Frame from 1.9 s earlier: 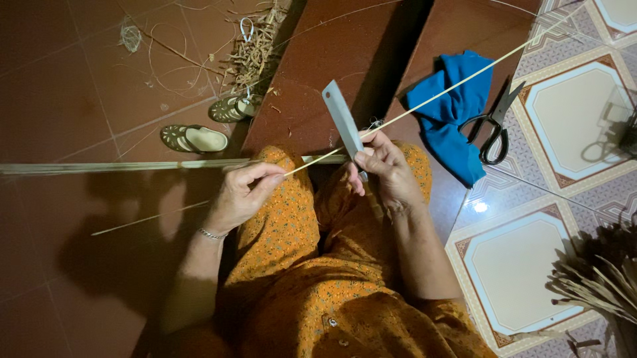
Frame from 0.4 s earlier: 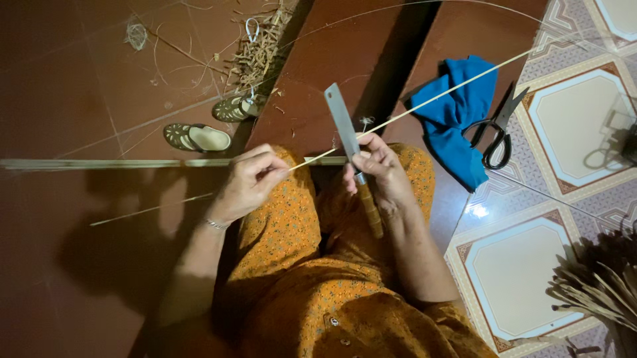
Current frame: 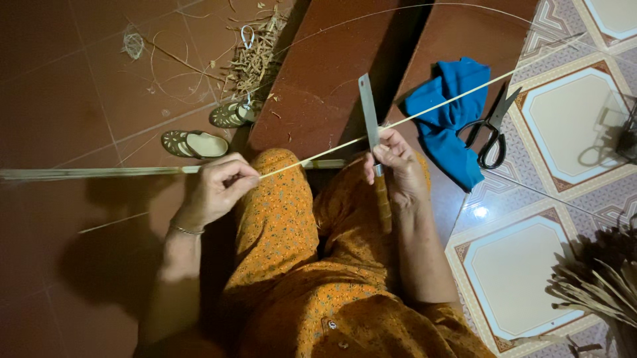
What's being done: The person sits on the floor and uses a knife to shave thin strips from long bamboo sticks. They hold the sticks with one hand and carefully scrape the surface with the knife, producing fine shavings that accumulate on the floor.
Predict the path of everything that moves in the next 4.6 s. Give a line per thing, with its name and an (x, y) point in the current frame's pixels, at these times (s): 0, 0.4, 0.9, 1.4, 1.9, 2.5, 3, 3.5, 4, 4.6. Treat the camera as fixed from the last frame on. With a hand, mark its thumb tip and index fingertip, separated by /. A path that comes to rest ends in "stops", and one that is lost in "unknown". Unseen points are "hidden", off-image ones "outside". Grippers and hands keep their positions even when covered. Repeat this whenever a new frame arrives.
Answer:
knife with wooden handle: (376, 152) (328, 166) (356, 154) (374, 141) (332, 161) (376, 144) (324, 163) (355, 149) (353, 149) (383, 139)
long thin bamboo strip: (333, 149) (338, 146) (325, 151) (317, 143) (316, 155) (289, 146) (306, 158) (279, 160) (275, 164) (254, 171)
left hand: (256, 181)/(256, 180) (300, 169)/(298, 169) (279, 172)/(282, 170) (238, 169)/(241, 165) (291, 163)/(291, 163) (233, 159)/(232, 160) (299, 157)/(297, 159) (266, 164)/(268, 164) (274, 168)/(277, 165) (265, 168)/(265, 170)
right hand: (377, 147)/(372, 137) (328, 164)/(327, 157) (358, 152)/(357, 142) (375, 139)/(379, 125) (333, 161)/(333, 149) (376, 138)/(378, 129) (324, 161)/(325, 150) (357, 146)/(359, 137) (351, 148)/(353, 138) (386, 136)/(385, 122)

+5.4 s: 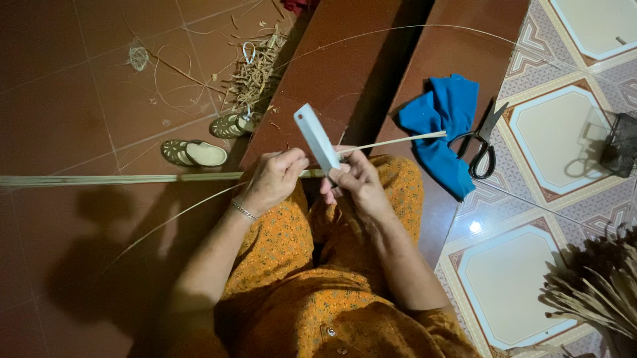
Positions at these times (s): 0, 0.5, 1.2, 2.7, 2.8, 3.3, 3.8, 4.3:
knife with wooden handle: (331, 168) (415, 145) (352, 174) (364, 170) (364, 170) (369, 172) (369, 179) (370, 179)
long thin bamboo strip: (266, 175) (255, 175) (236, 171) (223, 180) (223, 180) (218, 179) (209, 182) (210, 183)
left hand: (304, 160)/(302, 165) (286, 158)/(289, 161) (330, 151)/(335, 142) (351, 166)/(343, 154) (347, 156)/(338, 145) (337, 153)/(338, 153) (341, 157)/(341, 157) (344, 161)/(343, 161)
right hand: (331, 172)/(329, 153) (418, 140)/(416, 121) (351, 170)/(349, 139) (380, 161)/(354, 142) (379, 159)/(354, 142) (381, 161)/(353, 152) (384, 171)/(355, 162) (385, 171)/(357, 164)

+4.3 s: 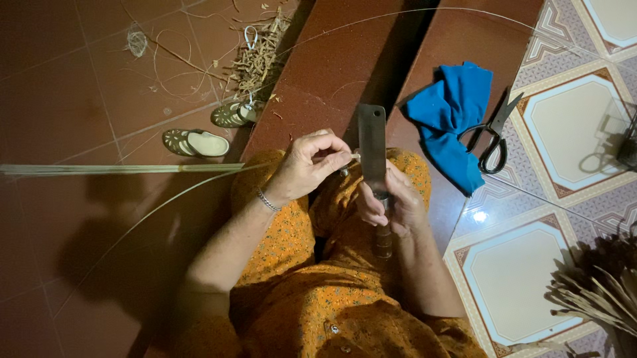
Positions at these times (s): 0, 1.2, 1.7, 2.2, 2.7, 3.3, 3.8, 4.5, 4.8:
knife with wooden handle: (376, 177) (389, 171) (385, 174) (404, 170) (402, 171) (390, 175) (385, 176) (421, 163) (415, 163)
long thin bamboo strip: (209, 180) (228, 180) (231, 179) (259, 172) (260, 175) (257, 181) (266, 181) (246, 165) (246, 171)
left hand: (348, 157)/(348, 157) (344, 160)/(341, 161) (344, 163)/(339, 165) (335, 160)/(333, 160) (332, 165)/(331, 167) (345, 159)/(347, 160) (360, 163)/(352, 145) (332, 140)/(334, 141) (340, 144)/(339, 143)
right hand: (392, 169)/(363, 161) (408, 170)/(373, 145) (400, 169)/(361, 158) (426, 166)/(394, 151) (420, 161)/(374, 153) (407, 163)/(371, 151) (403, 163)/(366, 153) (447, 150)/(415, 187) (440, 149)/(405, 164)

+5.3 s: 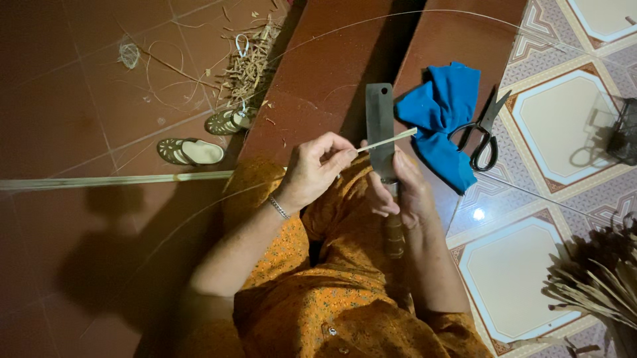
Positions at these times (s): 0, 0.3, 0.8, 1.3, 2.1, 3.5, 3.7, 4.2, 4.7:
knife with wooden handle: (385, 167) (389, 169) (385, 173) (402, 163) (430, 156) (392, 152) (422, 149) (440, 142) (332, 175)
long thin bamboo strip: (249, 188) (251, 188) (249, 190) (293, 163) (305, 159) (311, 143) (307, 129) (301, 152) (318, 155)
left hand: (356, 151)/(354, 148) (402, 150)/(398, 124) (386, 144)/(385, 144) (259, 104)/(270, 108) (236, 57)/(254, 54) (230, 78)/(239, 82) (97, 67)/(115, 66) (115, 50)/(136, 47) (334, 60)/(340, 36)
right hand: (400, 151)/(365, 143) (402, 154)/(373, 143) (399, 155)/(379, 165) (417, 142)/(388, 136) (458, 140)/(421, 120) (407, 130)/(380, 135) (437, 127)/(413, 131) (463, 125)/(429, 112) (339, 150)/(322, 166)

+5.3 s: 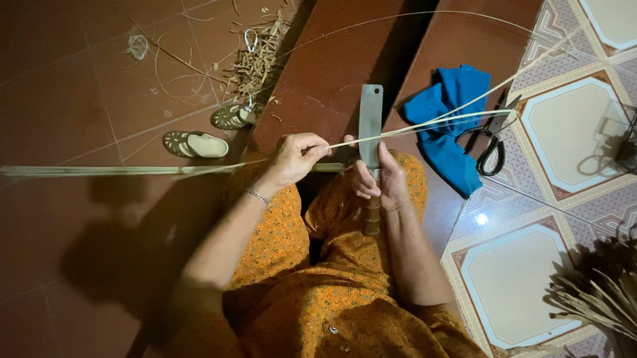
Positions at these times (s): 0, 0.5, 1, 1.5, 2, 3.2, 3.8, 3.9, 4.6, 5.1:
knife with wooden handle: (370, 159) (364, 160) (362, 150) (375, 141) (352, 146) (341, 131) (372, 105) (348, 117) (353, 119) (359, 116)
long thin bamboo strip: (353, 142) (370, 142) (375, 131) (363, 122) (375, 120) (396, 96) (400, 72) stops
left hand: (325, 147)/(327, 149) (325, 149)/(327, 152) (345, 135)/(345, 138) (330, 125)/(327, 129) (341, 125)/(337, 129) (320, 122)/(319, 123) (313, 106)/(311, 111) (315, 109)/(312, 113) (312, 113)/(311, 116) (305, 109)/(299, 116)
right hand: (384, 141)/(346, 140) (379, 145)/(340, 143) (376, 133)/(347, 137) (391, 124)/(361, 125) (366, 126)/(347, 140) (354, 111)/(330, 116) (386, 88)/(355, 102) (361, 99)/(335, 105) (363, 101)/(336, 98) (374, 94)/(347, 93)

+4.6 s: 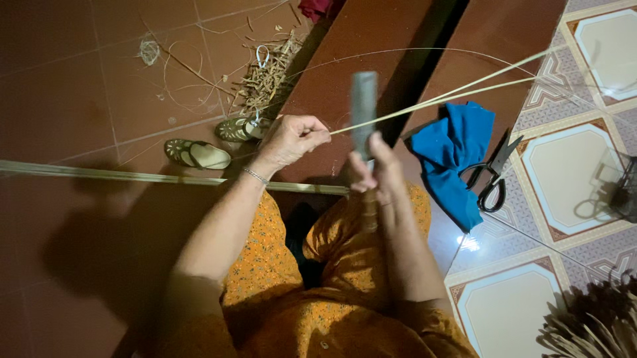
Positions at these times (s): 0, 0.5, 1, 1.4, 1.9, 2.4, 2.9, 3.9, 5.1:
knife with wooden handle: (366, 149) (372, 147) (343, 163) (373, 152) (366, 154) (343, 162) (332, 169) (367, 154) (354, 162)
long thin bamboo strip: (418, 106) (419, 109) (418, 119) (421, 112) (425, 115) (433, 122) (444, 102) (432, 83) (419, 109)
left hand: (325, 138)/(323, 140) (318, 132)/(310, 139) (330, 136)/(323, 143) (321, 135)/(317, 138) (320, 133)/(318, 133) (331, 138)/(323, 145) (359, 137)/(361, 115) (297, 106)/(299, 106) (278, 148)/(280, 145)
right hand: (378, 133)/(351, 127) (389, 128)/(362, 123) (352, 142)/(333, 146) (387, 135)/(358, 129) (380, 133)/(355, 139) (352, 145)/(333, 146) (333, 152)/(323, 160) (369, 144)/(367, 146) (354, 150)/(350, 125)

